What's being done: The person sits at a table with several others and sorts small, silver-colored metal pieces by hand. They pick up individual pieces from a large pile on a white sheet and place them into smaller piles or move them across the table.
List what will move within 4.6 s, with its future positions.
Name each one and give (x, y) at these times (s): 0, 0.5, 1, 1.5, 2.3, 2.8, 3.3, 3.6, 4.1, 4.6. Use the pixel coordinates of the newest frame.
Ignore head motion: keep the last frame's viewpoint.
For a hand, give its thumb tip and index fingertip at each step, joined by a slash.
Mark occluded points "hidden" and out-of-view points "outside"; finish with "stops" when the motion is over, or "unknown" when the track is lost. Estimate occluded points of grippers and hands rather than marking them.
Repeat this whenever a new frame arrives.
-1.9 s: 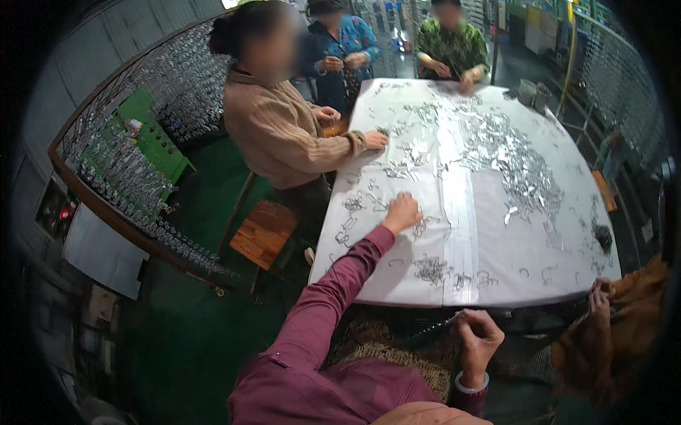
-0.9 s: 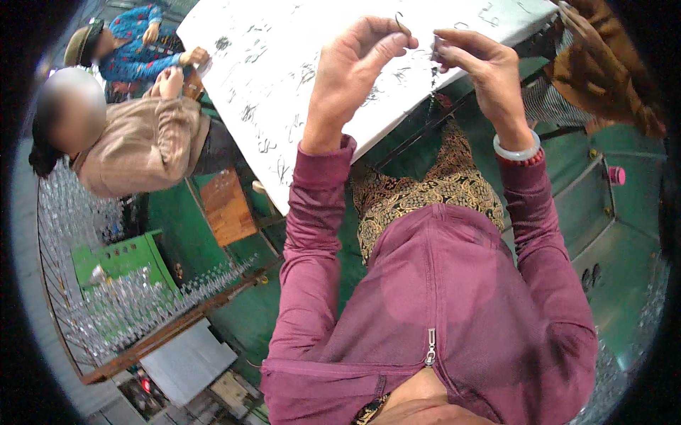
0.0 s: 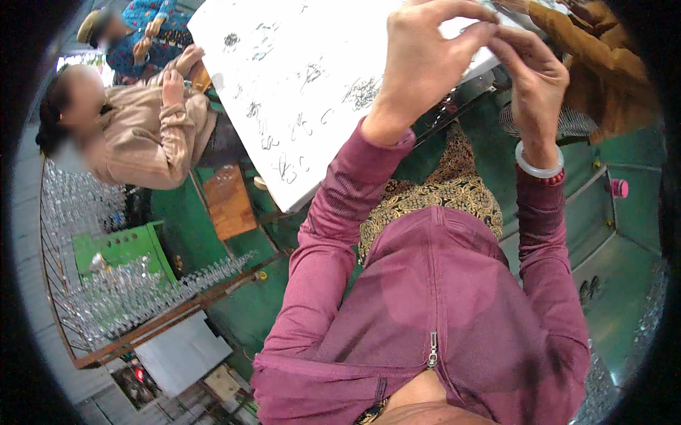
chain of wire hooks and silver pieces: (452, 104) (561, 80) (632, 126) (641, 152) (604, 119) (510, 77) (432, 83) (440, 92) (436, 83) (432, 79)
left hand: (485, 23)/(484, 9) (436, 109)/(440, 99) (418, 149)/(421, 140) (411, 146)/(415, 138) (588, 103)/(591, 85) (505, 67)/(509, 51) (405, 97)/(411, 85) (409, 114)/(413, 100) (428, 98)/(430, 91) (431, 92)/(425, 85)
right hand: (497, 42)/(495, 28) (603, 63)/(605, 57) (650, 128)/(652, 130) (654, 154)/(656, 157) (638, 107)/(641, 103) (502, 78)/(523, 69) outside outside (441, 70)/(434, 56) (445, 69)/(441, 52)

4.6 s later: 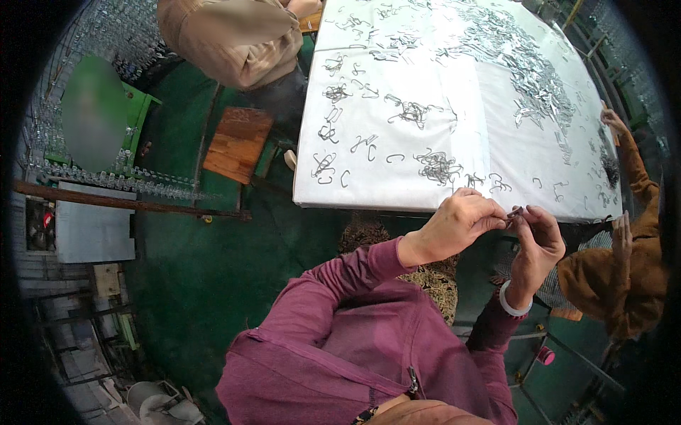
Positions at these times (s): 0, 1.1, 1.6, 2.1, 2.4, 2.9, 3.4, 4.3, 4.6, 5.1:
chain of wire hooks and silver pieces: (507, 219) (478, 223) (498, 242) (548, 262) (575, 290) (596, 314) (603, 311) (586, 281) (587, 288) (569, 265)
second chain of wire hooks and silver pieces: hidden hidden hidden hidden (598, 238) (596, 230) (583, 234) (537, 258) (536, 239) (538, 222)
left hand: (500, 227)/(500, 219) (398, 87)/(401, 86) (502, 222)/(506, 217) (562, 246)/(569, 240) (594, 228)/(609, 210) (608, 227)/(619, 221) (603, 218)/(609, 214) (580, 219)/(591, 215) (568, 238)/(581, 230) (545, 223)/(554, 207)
right hand: (519, 219)/(527, 207) (491, 222)/(495, 207) (511, 232)/(517, 219) (556, 262)/(569, 262) (580, 292)/(587, 295) (605, 320)/(609, 320) (620, 318)/(624, 317) (614, 284)/(615, 284) (613, 286)/(614, 286) (564, 239)/(571, 222)

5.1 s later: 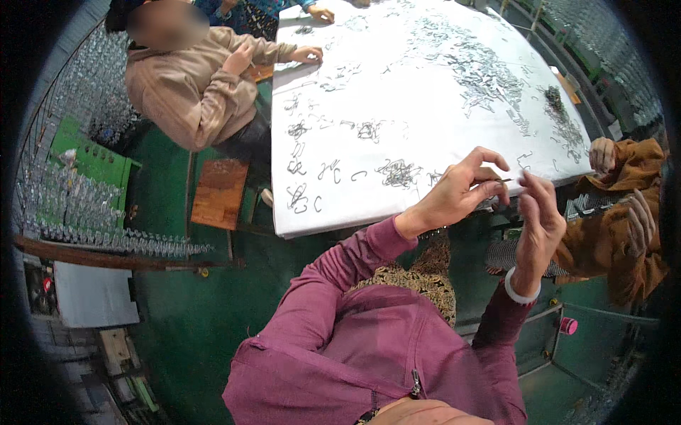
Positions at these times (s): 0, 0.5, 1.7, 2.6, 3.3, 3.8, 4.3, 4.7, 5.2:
chain of wire hooks and silver pieces: (546, 223) (490, 198) (510, 198) (571, 245) (614, 325) (605, 347) (606, 354) stops
second chain of wire hooks and silver pieces: (492, 189) (490, 199) (510, 198) (571, 247) (612, 329) (604, 347) stops
short chain of wire hooks and silver pieces: hidden hidden hidden hidden hidden (353, 95) (419, 172) (419, 174) (396, 151)
left hand: (498, 187)/(503, 171) (482, 166)/(487, 151) (545, 170)/(543, 164) (556, 194)/(552, 187) (348, 117)/(351, 116) (358, 102)/(359, 100) (417, 176)/(420, 175) (416, 177)/(418, 176) (395, 150)/(397, 148)
right hand: (525, 197)/(526, 179) (517, 191)/(518, 184) (557, 174)/(558, 159) (579, 239)/(588, 233) (616, 325)/(622, 317) (616, 350)/(620, 350) (613, 355)/(617, 356) stops

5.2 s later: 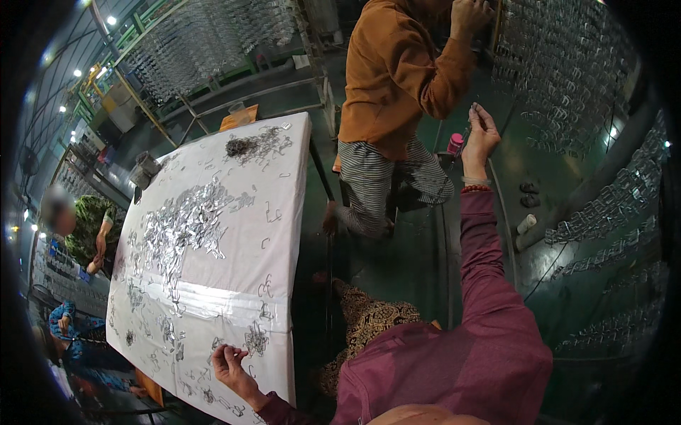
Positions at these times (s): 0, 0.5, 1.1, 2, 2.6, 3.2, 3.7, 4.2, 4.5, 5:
chain of wire hooks and silver pieces: (469, 119) (462, 127) (430, 127) hidden hidden hidden hidden hidden hidden hidden
second chain of wire hooks and silver pieces: (469, 119) (462, 127) (430, 127) hidden hidden hidden hidden hidden hidden hidden
short chain of wire hooks and silver pieces: (228, 347) (220, 359) (223, 355) (228, 347) (268, 320) (238, 305) (250, 313) (241, 317) (243, 328) (253, 307)
left hand: (226, 348)/(226, 345) (217, 359)/(215, 356) (216, 377)/(213, 375) (228, 349)/(228, 347) (267, 323)/(267, 320) (236, 317)/(235, 313) (246, 319)/(247, 316) (236, 319)/(237, 316) (239, 334)/(238, 331) (255, 319)/(253, 318)
right hand: (473, 110)/(475, 104) (467, 113)/(484, 106) (445, 100)/(464, 94) (410, 117)/(421, 106) (261, 198)/(258, 199) (246, 299)/(235, 295) (258, 312)/(247, 309) (237, 267)/(228, 259) (227, 255)/(227, 253) (249, 293)/(240, 290)

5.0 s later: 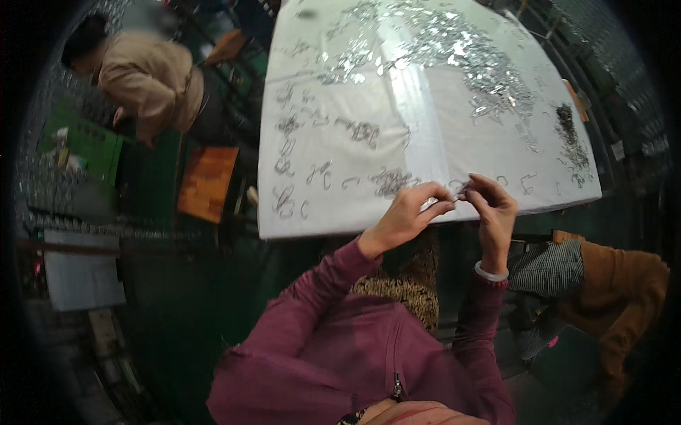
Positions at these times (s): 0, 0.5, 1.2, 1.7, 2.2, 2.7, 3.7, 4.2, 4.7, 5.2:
short chain of wire hooks and silver pieces: (458, 199) (458, 217) (470, 226) (463, 246) (452, 256) (453, 244) (441, 241) (461, 234) (449, 230) (452, 235)
left hand: (448, 207)/(447, 201) (450, 224)/(448, 219) (358, 132)/(357, 132) (346, 116)/(347, 113) (412, 175)/(410, 175) (448, 244)/(449, 240) (434, 245)/(439, 242) (452, 244)/(452, 236) (438, 241)/(439, 228) (339, 127)/(337, 127)
right hand: (471, 190)/(471, 176) (470, 211)/(473, 198) (477, 225)/(479, 216) (471, 245)/(472, 237) (460, 255)/(460, 249) (453, 256)/(455, 247) (469, 158)/(464, 146) (471, 235)/(473, 220) (459, 233)/(463, 223) (464, 232)/(468, 226)

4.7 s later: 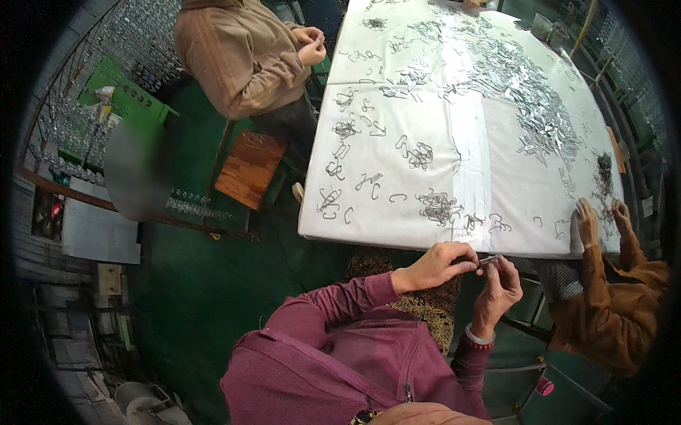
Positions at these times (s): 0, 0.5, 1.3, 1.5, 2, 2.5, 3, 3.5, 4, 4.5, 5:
short chain of wire hooks and silver pieces: (484, 261) (486, 266) (490, 279) (490, 273) (488, 267) (479, 280) (473, 284) (473, 304) (473, 294) (498, 270) (490, 266)
handful of flat silver metal pieces: hidden hidden hidden hidden hidden (556, 155) (517, 158) (511, 170) stops
left hand: (471, 270)/(474, 257) (394, 140)/(392, 139) (484, 280)/(486, 272) (483, 279)/(484, 273) (477, 268)/(483, 264) (470, 283)/(479, 277) (465, 284)/(470, 281) (466, 302)/(469, 301) (465, 293)/(470, 291) (488, 274)/(491, 266) (476, 272)/(478, 261)
right hand: (492, 266)/(498, 257) (497, 266)/(502, 260) (488, 283)/(492, 275) (487, 279)/(492, 273) (499, 271)/(506, 260) (545, 138)/(556, 138) (509, 162)/(512, 151) (531, 185)/(528, 177) (516, 198)/(515, 187) (503, 273)/(514, 259) (499, 269)/(506, 260)

